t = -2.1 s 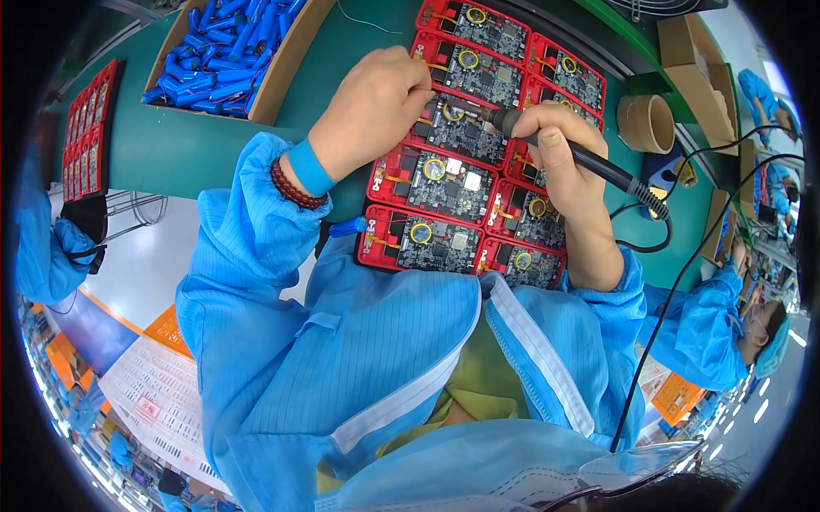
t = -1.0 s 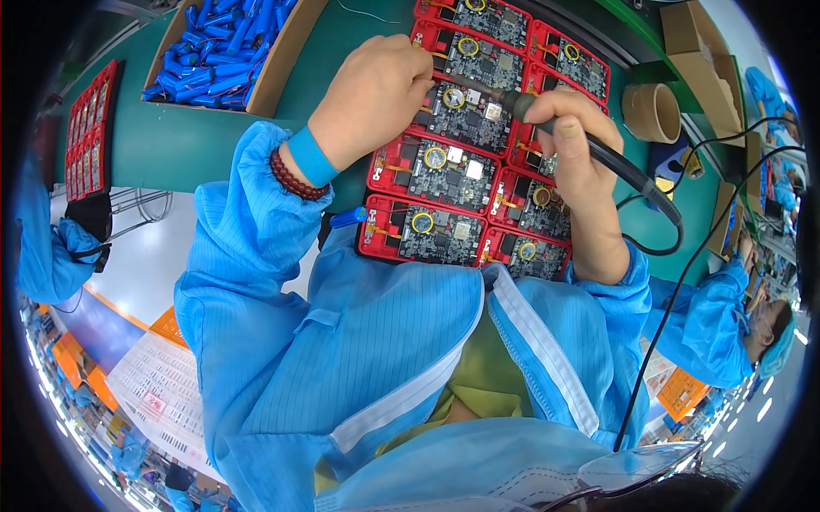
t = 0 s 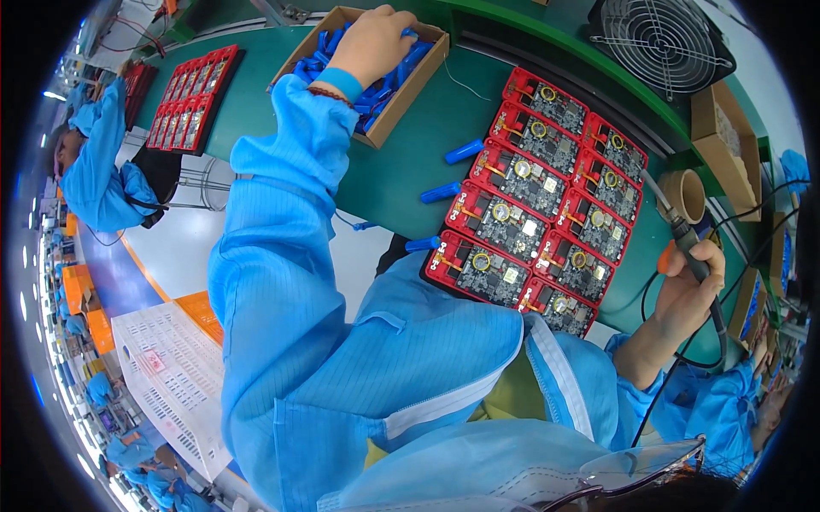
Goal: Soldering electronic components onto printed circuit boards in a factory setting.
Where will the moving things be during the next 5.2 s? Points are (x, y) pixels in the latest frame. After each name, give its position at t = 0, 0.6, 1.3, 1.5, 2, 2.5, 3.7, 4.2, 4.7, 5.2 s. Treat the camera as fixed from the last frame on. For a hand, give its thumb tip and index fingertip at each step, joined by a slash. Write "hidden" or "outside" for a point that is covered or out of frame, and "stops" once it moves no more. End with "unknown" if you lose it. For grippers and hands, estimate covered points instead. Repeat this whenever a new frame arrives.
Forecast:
black soldering iron: (692, 250) (641, 217) (616, 238) (621, 239) (613, 242) (768, 217) (610, 155) stops
blue cylindrical battery: hidden (514, 167) (523, 262) (526, 260) (543, 224) hidden hidden hidden hidden hidden
left hand: (407, 34)/(412, 22) (502, 140)/(504, 141) (571, 240)/(567, 244) (576, 245)/(575, 249) (573, 232)/(575, 230) (528, 122)/(526, 121) (517, 112)/(510, 109) (517, 111)/(511, 107) unknown
right hand: (722, 287)/(693, 244) (621, 238)/(632, 206) (587, 238)/(604, 214) (592, 243)/(607, 221) (590, 241)/(606, 225) (757, 191)/(769, 188) (601, 136)/(584, 141) stops

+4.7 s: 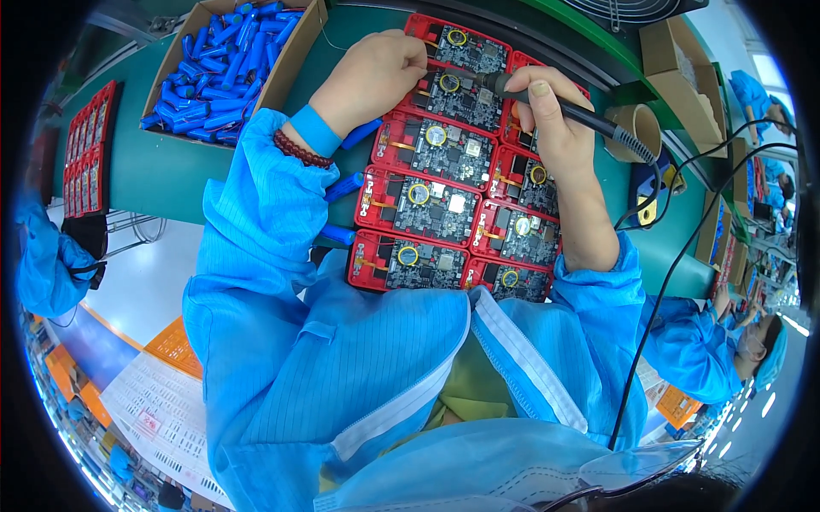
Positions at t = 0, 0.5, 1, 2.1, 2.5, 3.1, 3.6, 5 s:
black soldering iron: (545, 97) (546, 100) (635, 166) (654, 215) (577, 183) (572, 206) (762, 134) (547, 56)
blue cylindrical battery: hidden hidden hidden (281, 20) (511, 197) hidden hidden hidden
right hand: (531, 82)/(508, 88) (534, 85)/(512, 87) (658, 177)/(617, 142) (674, 230)/(638, 189) (529, 203)/(561, 159) (547, 204)/(565, 188) (752, 115)/(760, 108) (526, 33)/(505, 43)

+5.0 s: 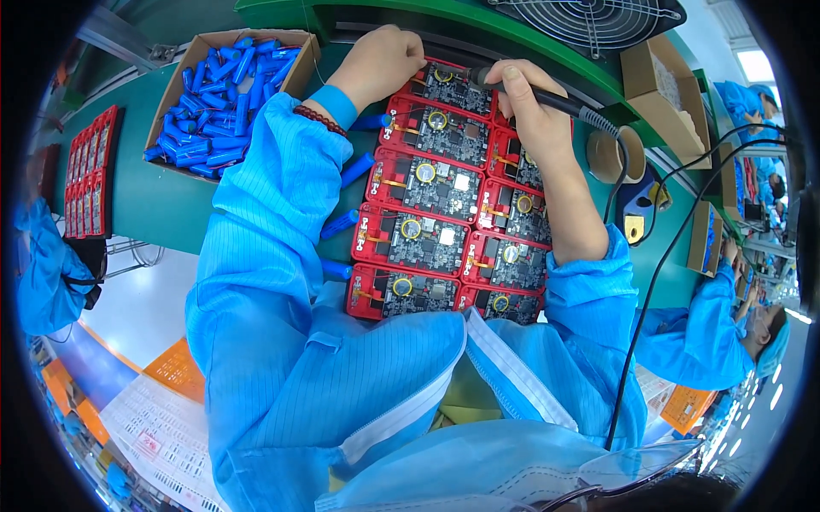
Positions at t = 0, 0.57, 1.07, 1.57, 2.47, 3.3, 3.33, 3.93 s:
black soldering iron: (528, 90) (532, 89) (529, 89) (526, 90) (639, 197) (530, 204) (531, 212) (584, 227)
left hand: (419, 59)/(410, 57) (419, 58)/(410, 59) (418, 59)/(411, 61) (420, 58)/(411, 59) (320, 32)/(320, 32) (455, 162)/(451, 165) (465, 169)/(459, 172) (535, 223)/(538, 216)

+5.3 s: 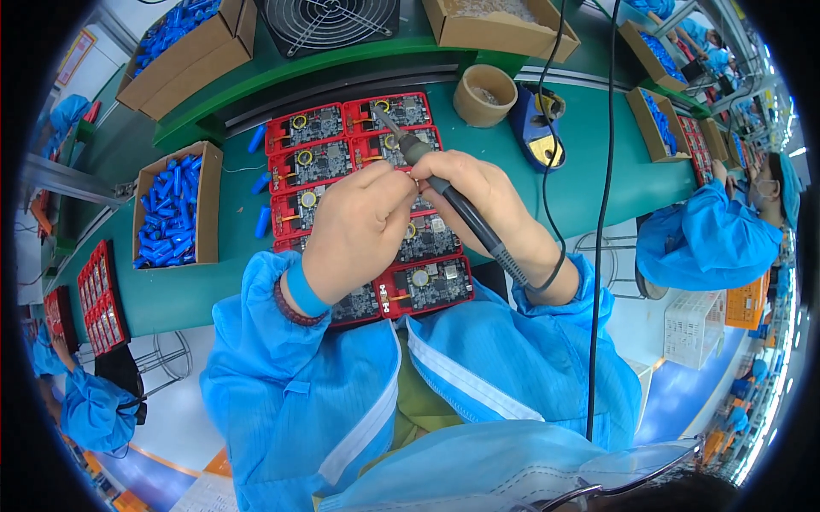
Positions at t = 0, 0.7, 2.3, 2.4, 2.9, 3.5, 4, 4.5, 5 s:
black soldering iron: (442, 187) (571, 5) (496, 298) (500, 300) (495, 297) (511, 174) (557, 153) (537, 163) (424, 199)
blue cylindrical battery: hidden hidden hidden hidden hidden hidden hidden (166, 199) (393, 233)
left hand: (406, 199)/(409, 193) (332, 193)/(333, 198) (394, 275)/(392, 278) (394, 275)/(392, 277) (396, 279)/(394, 278) (393, 281)/(392, 275) (182, 193)/(182, 194) (173, 197)/(171, 187) (376, 215)/(380, 212)
right hand: (431, 197)/(417, 167) outside (481, 317)/(478, 298) (482, 315)/(479, 296) (475, 309)/(473, 293) (526, 186)/(502, 160) (578, 163)/(552, 138) (555, 170)/(529, 149) (400, 226)/(397, 186)

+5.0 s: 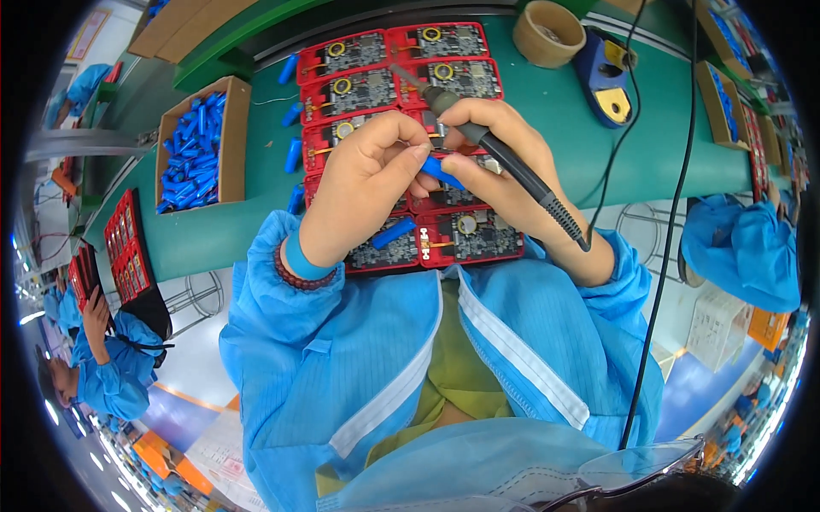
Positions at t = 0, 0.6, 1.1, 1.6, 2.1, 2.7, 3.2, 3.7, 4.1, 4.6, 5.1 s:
black soldering iron: (482, 136) (509, 154) (492, 166) (487, 162) outside (565, 179) (542, 185) (537, 193) (544, 187) (539, 181) (535, 185)
blue cylindrical battery: (442, 172) hidden hidden hidden (365, 201) hidden hidden hidden hidden hidden hidden
left hand: (423, 150)/(427, 147) (461, 179)/(457, 184) (456, 168)/(456, 165) (430, 151)/(432, 148) (366, 129)/(368, 132) (421, 160)/(417, 159) (429, 164)/(424, 163) unknown
right hand: (450, 165)/(451, 118) (488, 176)/(478, 145) (483, 175)/(469, 146) (482, 165)/(467, 135) unknown

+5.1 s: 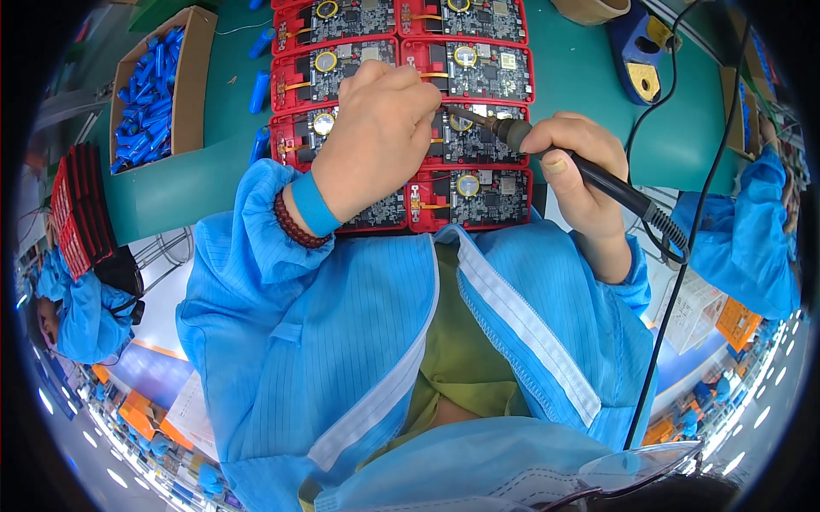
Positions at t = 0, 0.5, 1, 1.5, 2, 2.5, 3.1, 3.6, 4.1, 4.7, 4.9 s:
black soldering iron: (564, 155) (614, 118) (573, 89) (610, 96) (616, 125) (530, 70) (566, 85) (537, 101) (527, 112) hidden hidden
blue cylindrical battery: hidden hidden hidden hidden hidden (439, 82) (467, 146) hidden hidden hidden hidden
right hand: (539, 159)/(532, 145) (622, 138)/(595, 94) (587, 105)/(568, 68) (628, 128)/(605, 77) (629, 147)/(605, 97) (467, 94)/(489, 28) (509, 85)/(532, 40) (503, 101)/(512, 75) (515, 123)/(502, 79) unknown

